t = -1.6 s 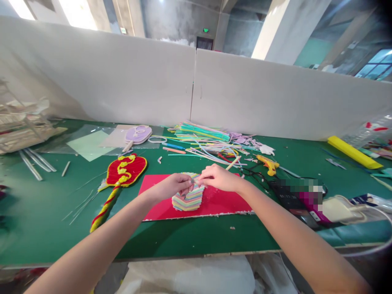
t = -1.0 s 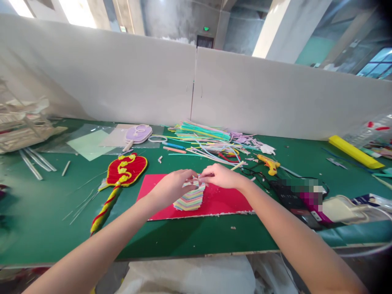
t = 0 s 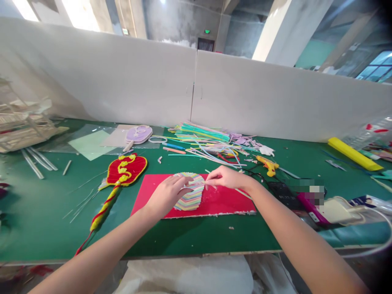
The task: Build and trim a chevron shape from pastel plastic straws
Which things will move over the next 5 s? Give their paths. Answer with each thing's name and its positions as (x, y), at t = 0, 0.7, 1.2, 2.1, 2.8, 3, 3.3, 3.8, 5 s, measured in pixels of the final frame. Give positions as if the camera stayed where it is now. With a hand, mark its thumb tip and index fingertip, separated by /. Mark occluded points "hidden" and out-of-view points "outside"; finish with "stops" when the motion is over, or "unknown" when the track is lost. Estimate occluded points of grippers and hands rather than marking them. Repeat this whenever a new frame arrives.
twisted bundle of pastel stems: (233, 188) (203, 181) (201, 186) (219, 178) (192, 168) (189, 168) (187, 167) (187, 169) (188, 165)
pastel striped chevron piece: (189, 194) (189, 194) (189, 194) (189, 194) (189, 194) (189, 194) (189, 194) (183, 191) (184, 187)
left hand: (190, 189)/(192, 184) (194, 188)/(196, 187) (192, 186)/(193, 193) (164, 170)/(168, 165) (178, 178)/(179, 169) (178, 178)/(180, 168) (175, 173)/(180, 168) (173, 171)/(176, 169) (171, 170)/(177, 165)
right hand: (206, 183)/(207, 188) (201, 185)/(202, 189) (204, 186)/(203, 189) (211, 172)/(211, 176) (195, 167)/(195, 169) (193, 166)/(193, 168) (190, 166)/(190, 168) (189, 168)/(187, 170) (193, 168)/(191, 167)

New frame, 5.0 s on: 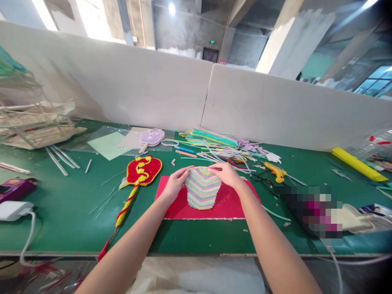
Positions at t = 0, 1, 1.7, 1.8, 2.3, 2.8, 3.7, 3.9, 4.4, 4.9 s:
twisted bundle of pastel stems: (205, 167) (205, 169) (222, 168) (220, 169) (213, 171) (212, 171) (230, 179) (221, 178) (210, 179) (210, 181)
left hand: (191, 171)/(194, 168) (190, 171)/(192, 175) (195, 175)/(195, 171) (195, 176)/(195, 171) (195, 176)/(195, 171) (195, 177)/(195, 171) (196, 178)/(195, 174) (199, 180)/(199, 173) (198, 177)/(197, 178) (195, 175)/(194, 176)
right hand: (209, 171)/(206, 170) (208, 171)/(206, 171) (219, 168)/(219, 172) (219, 169)/(218, 174) (216, 174)/(214, 174) (215, 172)/(213, 172) (231, 182)/(231, 184) (224, 182)/(224, 184) (213, 183)/(211, 187) (213, 184)/(211, 187)

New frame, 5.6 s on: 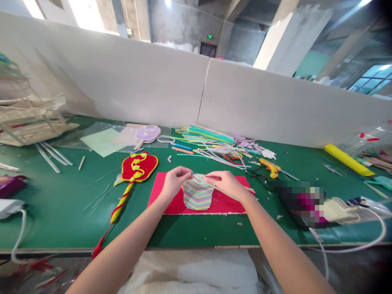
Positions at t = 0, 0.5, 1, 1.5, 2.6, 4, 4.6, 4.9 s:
twisted bundle of pastel stems: (205, 177) (203, 178) (223, 187) (229, 189) (218, 176) (239, 187) (234, 180) (250, 157)
left hand: (194, 173)/(191, 173) (193, 175)/(194, 175) (194, 185)/(202, 180) (197, 187)/(205, 184) (207, 179)/(203, 179) (207, 184)/(210, 184) (204, 174)/(205, 176) (203, 171)/(205, 172)
right hand: (206, 180)/(204, 179) (202, 180)/(202, 185) (208, 185)/(210, 191) (213, 187)/(218, 194) (220, 177)/(221, 184) (219, 181)/(220, 188) (220, 172)/(217, 172) (221, 170)/(220, 167)

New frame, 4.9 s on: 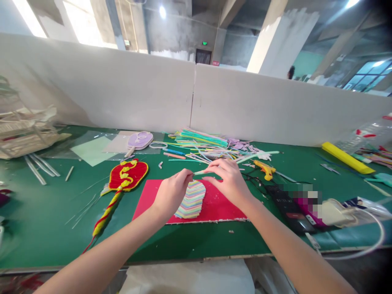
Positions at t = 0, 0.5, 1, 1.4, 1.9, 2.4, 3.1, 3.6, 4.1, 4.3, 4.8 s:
twisted bundle of pastel stems: (236, 162) (234, 160) (238, 219) (212, 180) (228, 176) (235, 208) (207, 188) (223, 185) (211, 185) (208, 181) (205, 174)
left hand: (189, 178)/(191, 179) (196, 175)/(194, 181) (196, 198)/(197, 204) (192, 185)/(193, 193) (194, 187)/(193, 193) (186, 193)/(191, 201) (190, 190)/(192, 197) (193, 189)/(191, 192) (190, 184)/(189, 188) (181, 180)/(178, 180) (180, 190)/(176, 184)
right hand: (206, 176)/(205, 173) (206, 180)/(204, 182) (215, 197)/(215, 198) (215, 183)/(213, 185) (216, 189)/(213, 190) (221, 196)/(214, 197) (206, 187)/(207, 188) (208, 185)/(207, 186) (208, 185)/(206, 188) (209, 182)/(208, 184) (206, 174)/(205, 175)

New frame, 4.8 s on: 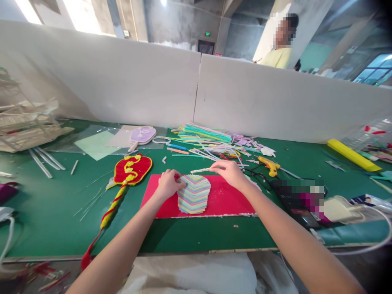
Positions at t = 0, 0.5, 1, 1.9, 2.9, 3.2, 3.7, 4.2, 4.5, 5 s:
twisted bundle of pastel stems: (209, 169) (199, 167) (198, 168) (197, 169) (197, 166) (197, 166) (196, 167) (196, 165) (198, 164) (199, 164)
pastel striped chevron piece: (194, 194) (196, 195) (196, 194) (194, 190) (196, 188) (196, 188) (195, 189) (194, 187) stops
left hand: (184, 184)/(180, 179) (191, 183)/(190, 169) (190, 177)/(189, 166) (185, 172)/(186, 168) (183, 170)/(187, 166) (184, 171)/(187, 168) (183, 171)/(186, 169) (181, 170)/(183, 166) (187, 176)/(185, 164) (185, 175)/(184, 165)
right hand: (211, 169)/(210, 171) (200, 166)/(200, 167) (198, 168)/(198, 169) (197, 171)/(195, 170) (200, 169)/(197, 168) stops

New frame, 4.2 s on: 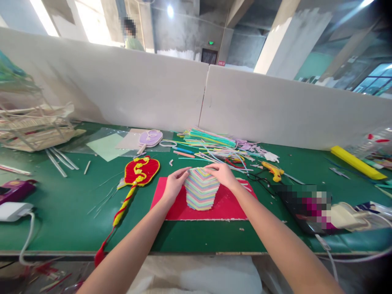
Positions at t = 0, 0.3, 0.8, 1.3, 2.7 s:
left hand: (189, 172)/(190, 169) (195, 178)/(192, 167) stops

